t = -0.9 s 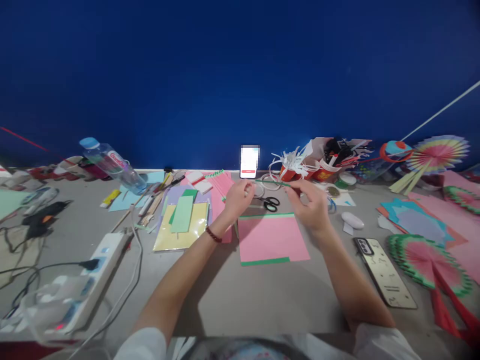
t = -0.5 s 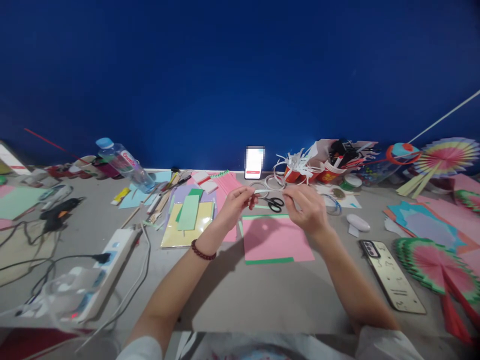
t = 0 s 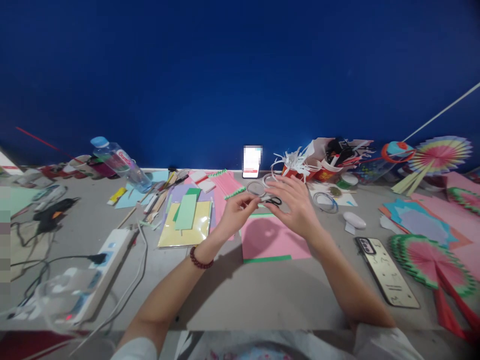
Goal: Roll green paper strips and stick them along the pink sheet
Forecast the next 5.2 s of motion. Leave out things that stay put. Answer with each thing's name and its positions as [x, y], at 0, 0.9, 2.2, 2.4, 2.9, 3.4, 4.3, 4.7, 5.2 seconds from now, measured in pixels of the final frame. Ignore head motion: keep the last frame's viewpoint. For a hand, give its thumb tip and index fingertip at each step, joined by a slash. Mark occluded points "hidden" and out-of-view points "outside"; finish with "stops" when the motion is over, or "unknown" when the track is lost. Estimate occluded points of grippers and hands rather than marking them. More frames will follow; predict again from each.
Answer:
green paper strip: [262, 199] [266, 201] [264, 201] [264, 202] [264, 203] [265, 202] [261, 198] [246, 188] [244, 189]
white tape backing strip: hidden hidden hidden hidden hidden hidden [270, 195] [289, 179] [299, 163]
left hand: [261, 199]/[261, 205] [265, 205]/[264, 207] [263, 204]/[264, 207] [262, 204]/[265, 208] [260, 207]/[266, 209] [261, 206]/[266, 209] [259, 202]/[255, 204] [240, 188]/[236, 194] [236, 185]/[232, 191]
right hand: [268, 203]/[265, 192] [272, 202]/[271, 205] [269, 202]/[263, 204] [269, 204]/[262, 205] [269, 205]/[262, 206] [270, 202]/[265, 205] [275, 192]/[276, 197] [297, 176]/[299, 181] [300, 160]/[297, 161]

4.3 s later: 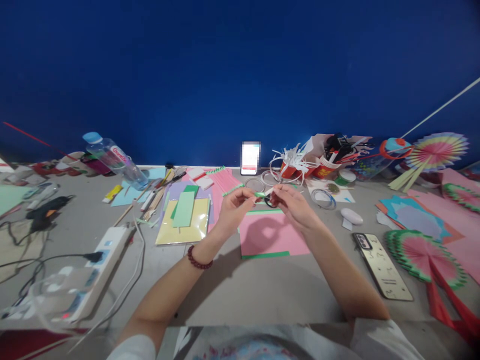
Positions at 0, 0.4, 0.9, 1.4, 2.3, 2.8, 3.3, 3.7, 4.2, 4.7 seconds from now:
green paper strip: [259, 195] [244, 185] [242, 186] [243, 187] [248, 186] [248, 189] [250, 206] [257, 204] [249, 197] [246, 192]
white tape backing strip: [268, 192] [287, 176] [297, 159] [300, 158] hidden hidden hidden hidden hidden hidden
left hand: [257, 199]/[253, 201] [237, 185]/[234, 191] [234, 182]/[230, 188] [234, 181]/[229, 186] [238, 186]/[233, 189] [229, 179]/[232, 190] [251, 201]/[250, 201] [253, 201]/[253, 200] [251, 210]/[253, 179] [248, 195]/[248, 190]
right hand: [273, 189]/[274, 194] [295, 173]/[297, 178] [298, 157]/[296, 158] [299, 157]/[297, 159] [260, 195]/[258, 192] [267, 191]/[261, 191] [262, 203]/[252, 203] [260, 203]/[256, 201] [263, 200]/[261, 196] [257, 199]/[256, 195]

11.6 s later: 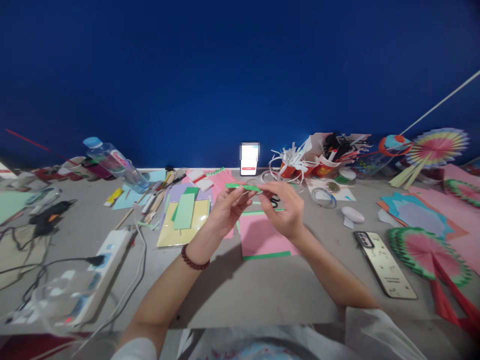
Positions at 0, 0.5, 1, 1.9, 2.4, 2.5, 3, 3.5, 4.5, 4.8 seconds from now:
green paper strip: [245, 187] [245, 192] [249, 195] [265, 216] [261, 208] [268, 210] [290, 243] [291, 251] [294, 242] [298, 236]
left hand: [244, 187]/[244, 185] [249, 196]/[246, 191] [251, 200]/[250, 194] [255, 197]/[253, 197] [260, 201]/[260, 205] [265, 208]/[267, 210] [277, 248]/[278, 251] [287, 252]/[290, 249] [294, 249]/[285, 245] [294, 250]/[286, 244]
right hand: [263, 196]/[257, 190] [258, 195]/[258, 188] [261, 196]/[260, 194] [258, 204]/[252, 190] [262, 205]/[261, 205] [269, 210]/[268, 211] [295, 245]/[292, 242] [292, 256]/[285, 245] [302, 248]/[301, 233] [304, 241]/[298, 240]

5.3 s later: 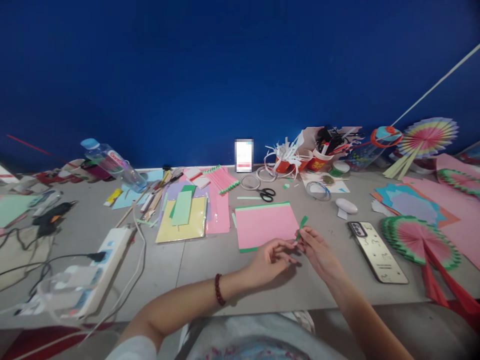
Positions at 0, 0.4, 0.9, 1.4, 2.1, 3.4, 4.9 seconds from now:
green paper strip: [301, 227] [297, 241] [286, 246] stops
left hand: [293, 262]/[293, 251] [290, 278]/[291, 264] [279, 272]/[282, 258] stops
right hand: [302, 231]/[302, 235] [300, 242]/[301, 244] [287, 245]/[295, 249] [284, 244]/[291, 249] stops

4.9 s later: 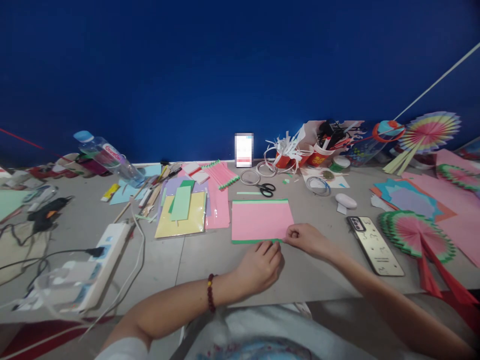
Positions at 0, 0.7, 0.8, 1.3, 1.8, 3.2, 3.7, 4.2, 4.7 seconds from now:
left hand: [278, 267]/[281, 251] [278, 268]/[282, 251] [277, 268]/[282, 252] [278, 270]/[281, 252] [278, 270]/[280, 252] [278, 269]/[280, 252] [278, 269]/[281, 252] [275, 257]/[278, 247] [273, 248]/[273, 240]
right hand: [284, 239]/[291, 242] [284, 239]/[291, 243] [284, 239]/[291, 243] [290, 240]/[290, 242] [293, 239]/[296, 238] [297, 240]/[297, 240] [303, 237]/[305, 238] [295, 236]/[302, 242] [299, 250]/[295, 243]

